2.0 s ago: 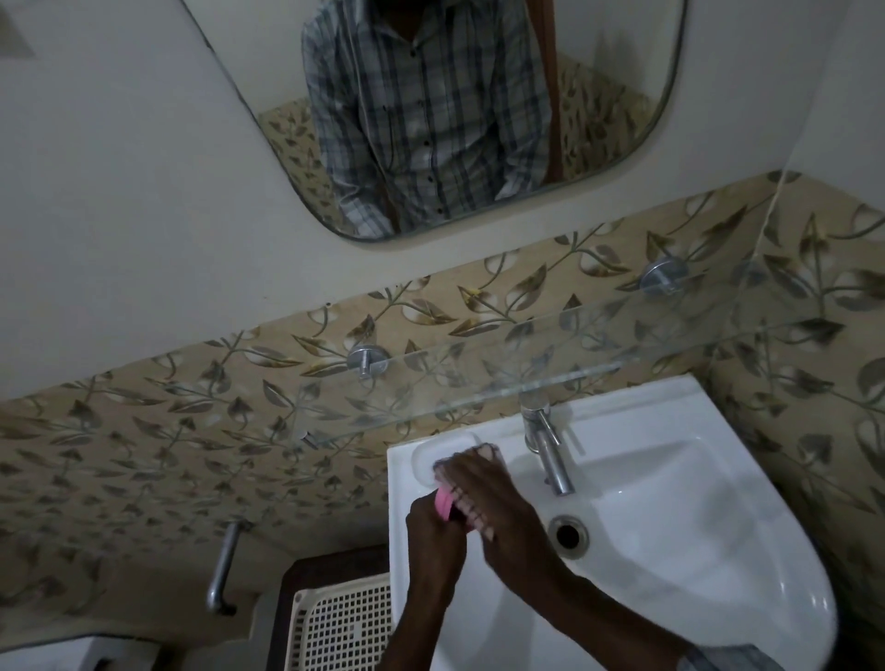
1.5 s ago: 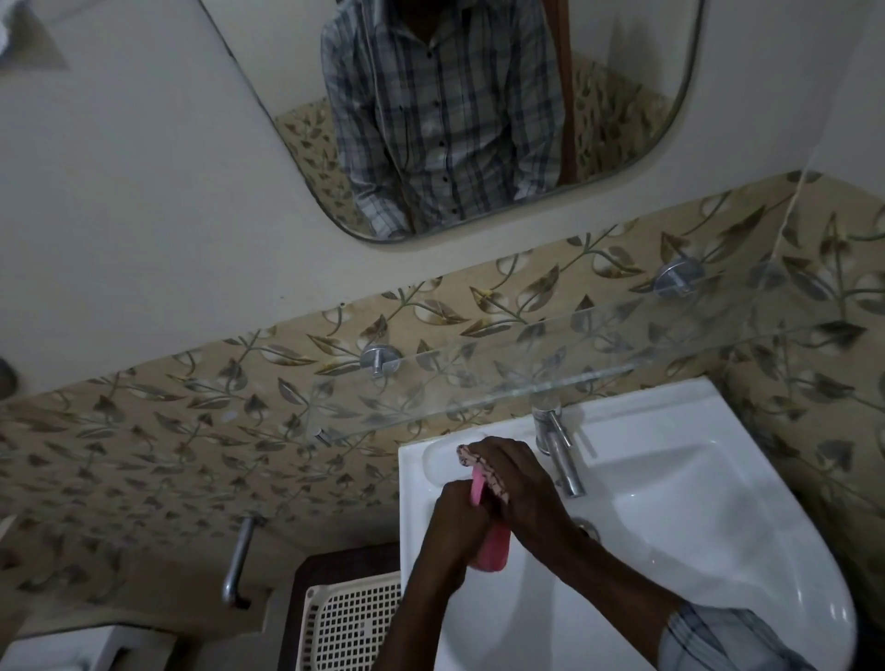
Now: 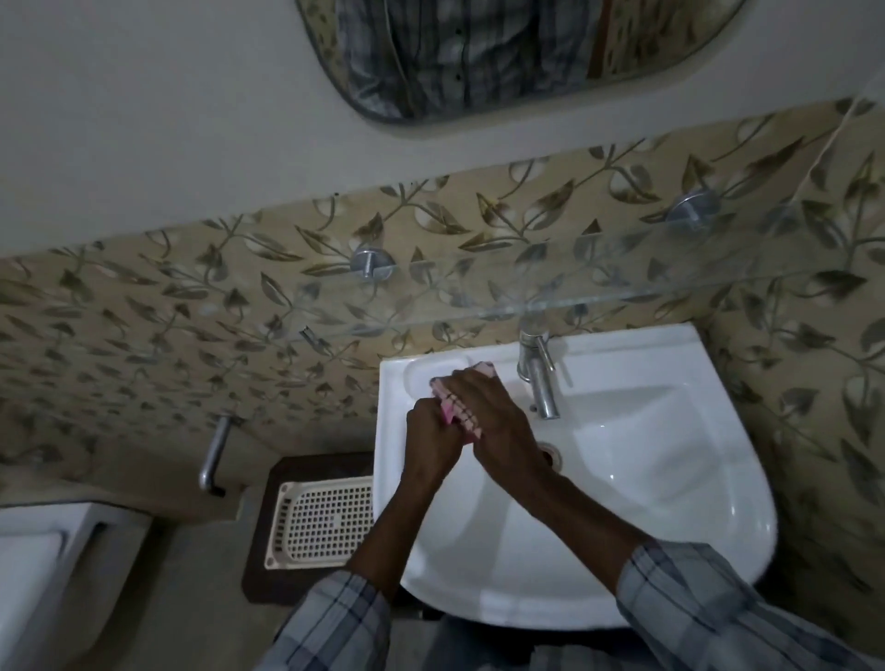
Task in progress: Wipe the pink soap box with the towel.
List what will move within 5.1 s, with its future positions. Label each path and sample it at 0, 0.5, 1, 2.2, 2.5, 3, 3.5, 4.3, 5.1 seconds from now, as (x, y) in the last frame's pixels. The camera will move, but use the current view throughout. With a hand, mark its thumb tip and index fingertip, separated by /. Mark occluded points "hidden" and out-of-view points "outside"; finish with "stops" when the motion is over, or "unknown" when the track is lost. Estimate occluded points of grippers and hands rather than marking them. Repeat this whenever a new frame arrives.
pink soap box base: (448, 411) (445, 427) (486, 427) (462, 387) (461, 381) (457, 378) (470, 382) (495, 362) (605, 356)
checkered towel: (460, 400) (459, 410) (490, 384) (522, 364) (463, 382) (467, 356) (494, 435) (551, 391) (666, 396)
left hand: (466, 414)/(470, 417) (460, 419)/(469, 422) (488, 408)/(492, 412) (444, 356)/(479, 370) (443, 348)/(486, 352) (440, 344)/(477, 346) (457, 363)/(479, 361) (497, 328)/(511, 334) (627, 376)/(615, 335)
right hand: (476, 402)/(456, 377) (475, 412)/(452, 386) (496, 396)/(486, 361) (529, 367)/(513, 339) (480, 372)/(453, 360) (474, 364)/(457, 342) (490, 389)/(491, 405) (547, 383)/(541, 363) (672, 387)/(668, 390)

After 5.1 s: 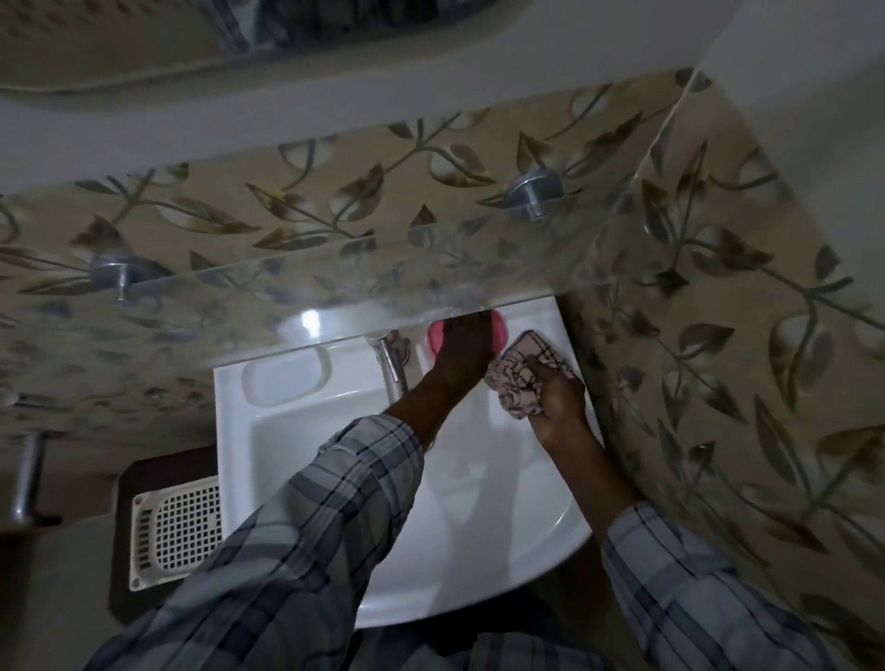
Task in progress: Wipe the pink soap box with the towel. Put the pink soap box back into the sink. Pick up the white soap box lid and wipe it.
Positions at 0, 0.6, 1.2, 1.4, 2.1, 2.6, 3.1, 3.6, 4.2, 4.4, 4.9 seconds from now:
white soap box lid: (286, 376) (286, 376) (286, 376) (286, 376) (286, 376) (286, 376) (298, 372) (321, 411) (354, 470) (339, 472) (327, 445)
checkered towel: (523, 374) (519, 351) (525, 356) (522, 358) (475, 377) (422, 418) (393, 419) (440, 433) (442, 457) (440, 457) (438, 436)
left hand: (487, 354)/(477, 309) (496, 365)/(494, 335) (478, 371)/(464, 326) (476, 370)/(465, 326) (319, 403)/(329, 377) (286, 415)/(247, 356) (291, 404)/(252, 356) (317, 449)/(280, 387) (337, 457)/(338, 446) (329, 449)/(343, 447) (324, 435)/(332, 425)
right hand: (527, 367)/(526, 364) (518, 342)/(522, 336) (523, 350)/(529, 342) (520, 351)/(527, 344) (474, 369)/(470, 359) (411, 401)/(398, 391) (379, 404)/(367, 393) (436, 421)/(414, 417) (435, 444)/(420, 429) (434, 443)/(420, 429) (431, 440)/(425, 413)

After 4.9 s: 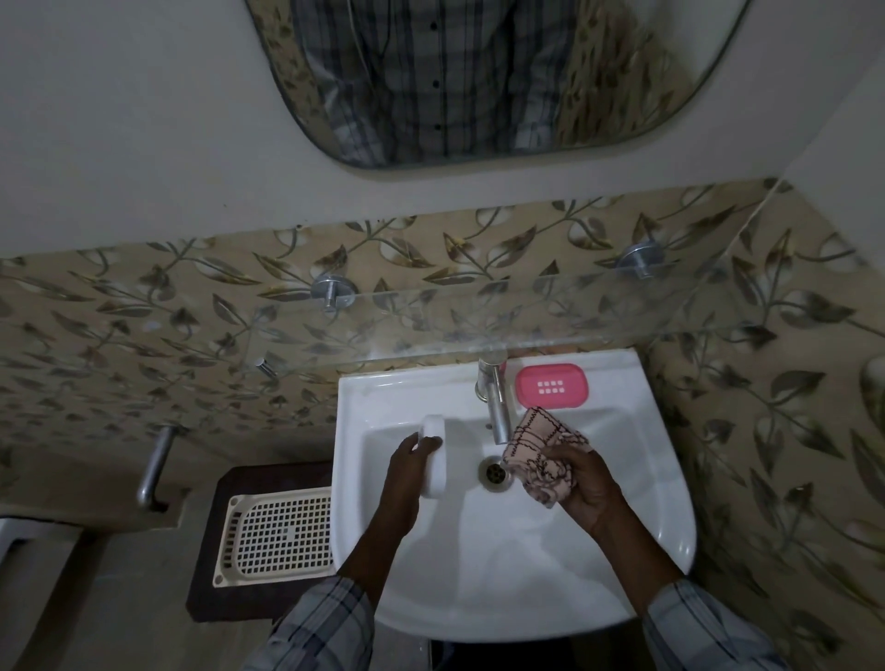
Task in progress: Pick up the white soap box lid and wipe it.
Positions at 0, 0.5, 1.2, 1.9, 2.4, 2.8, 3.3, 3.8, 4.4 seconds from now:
white soap box lid: (434, 455) (446, 436) (431, 441) (433, 440) (451, 429) (433, 443) (418, 439) (418, 445) (424, 448)
checkered towel: (541, 454) (472, 429) (441, 465) (444, 458) (470, 444) (450, 451) (458, 416) (441, 422) (436, 445)
left hand: (439, 442)/(441, 437) (456, 397)/(452, 375) (413, 396)/(438, 426) (408, 393)/(460, 435) (440, 423)/(436, 385) (437, 398)/(466, 432) (405, 419)/(434, 412) (426, 421)/(446, 417) (423, 429)/(454, 428)
right hand: (536, 455)/(528, 434) (461, 425)/(454, 410) (445, 465)/(433, 457) (443, 475)/(435, 434) (443, 416)/(450, 416) (437, 480)/(452, 431) (466, 406)/(457, 393) (450, 454)/(430, 437) (429, 498)/(423, 446)

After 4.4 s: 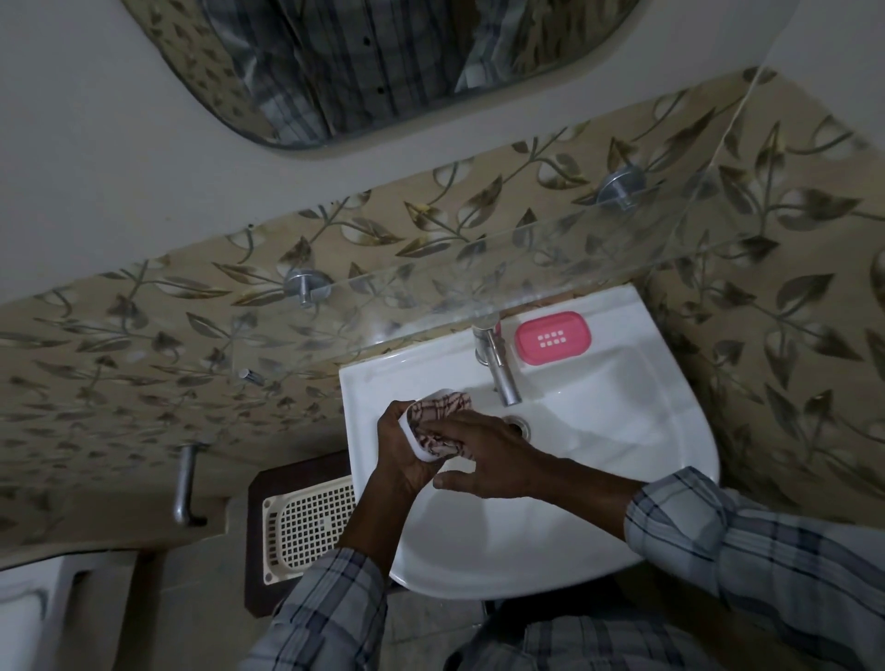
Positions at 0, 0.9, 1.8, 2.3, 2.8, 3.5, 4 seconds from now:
white soap box lid: (430, 426) (441, 442) (407, 429) (421, 430) (414, 393) (423, 395) (414, 397)
checkered towel: (442, 421) (467, 399) (424, 418) (424, 390) (444, 403) (452, 418) (451, 422)
left hand: (427, 407)/(458, 401) (448, 408)/(468, 400) (416, 431)/(423, 427) (419, 406)/(422, 420) (403, 380)/(405, 380) (416, 396)/(407, 395) (382, 407)/(386, 399)
right hand: (445, 473)/(430, 424) (478, 388)/(466, 375) (441, 461)/(421, 382) (446, 427)/(432, 393) (438, 417)/(448, 397) (452, 409)/(456, 402) (451, 405)/(459, 406)

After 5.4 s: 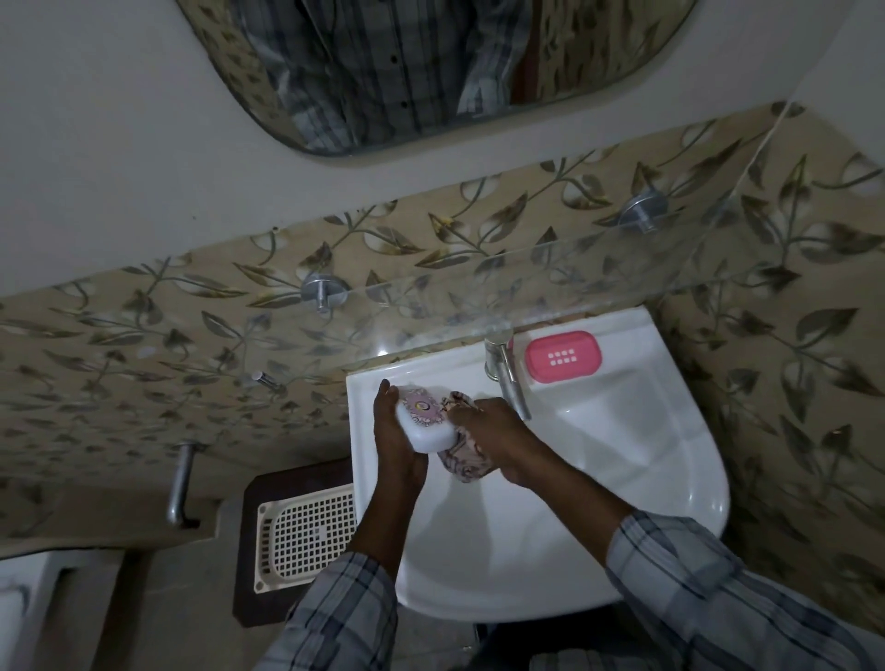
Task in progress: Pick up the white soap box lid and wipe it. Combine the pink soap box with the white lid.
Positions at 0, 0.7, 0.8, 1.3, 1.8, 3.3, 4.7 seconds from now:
pink soap box base: (563, 357) (563, 357) (563, 357) (563, 357) (563, 357) (484, 391) (467, 390)
white soap box lid: (425, 419) (389, 442) (400, 439) (449, 401) (446, 408) (466, 393) (454, 396)
checkered towel: (466, 445) (399, 389) (399, 385) (403, 398) stops
left hand: (395, 384)/(407, 390) (353, 419)/(380, 409) (362, 415)/(392, 406) (453, 389)/(457, 388) (454, 395)/(451, 387) (474, 380)/(481, 367) (434, 358)/(461, 374)
right hand: (449, 407)/(451, 419) (409, 364)/(444, 351) (417, 383)/(429, 384) (450, 416)/(455, 393) (566, 371)/(571, 386) (471, 388)/(480, 358) (460, 428)/(464, 391)

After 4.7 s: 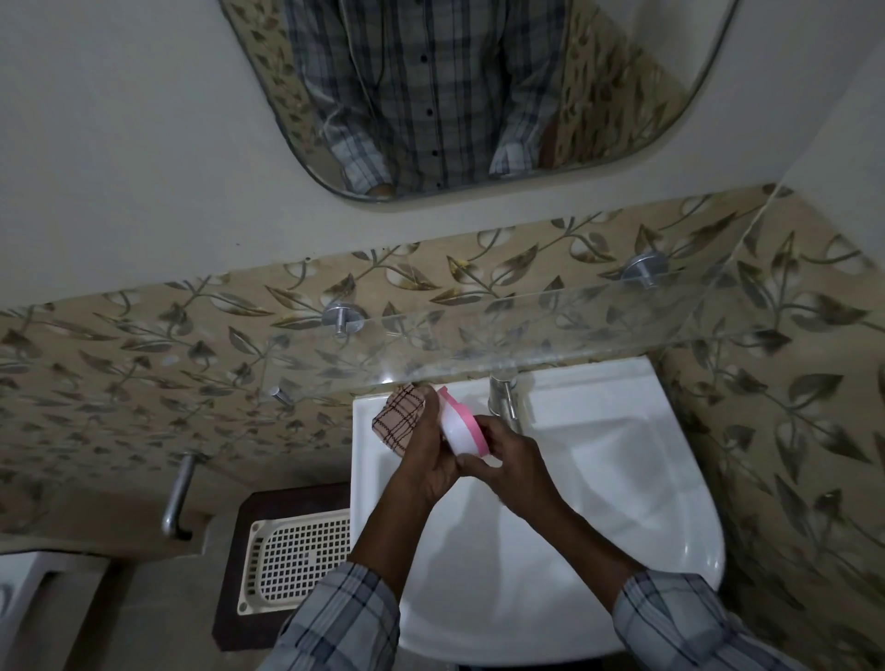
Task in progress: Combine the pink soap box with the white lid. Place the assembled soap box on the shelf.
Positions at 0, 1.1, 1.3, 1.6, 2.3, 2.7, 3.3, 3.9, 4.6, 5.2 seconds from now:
pink soap box base: (469, 422) (502, 386) (499, 336) (500, 343) stops
white soap box lid: (456, 427) (499, 345) (496, 299) (496, 307) stops
checkered towel: (398, 418) (398, 418) (398, 418) (398, 418) (412, 415) (418, 420) (457, 438) (456, 449) (451, 447) (417, 465)
left hand: (440, 389)/(465, 406) (470, 347)/(462, 358) (471, 301)/(456, 326) (480, 291)/(452, 326) (397, 424)/(378, 435) (419, 408)/(422, 404) (467, 452)/(457, 407) (447, 437)/(471, 434) (441, 445)/(451, 437) (352, 456)/(364, 456)
right hand: (459, 459)/(466, 423) (558, 341)/(548, 352) (547, 294)/(542, 319) (542, 294)/(550, 311) (449, 444)/(436, 430) (437, 461)/(434, 409) (471, 428)/(459, 429) (457, 437)/(450, 427) (484, 418)/(475, 435) (460, 424)/(463, 418)

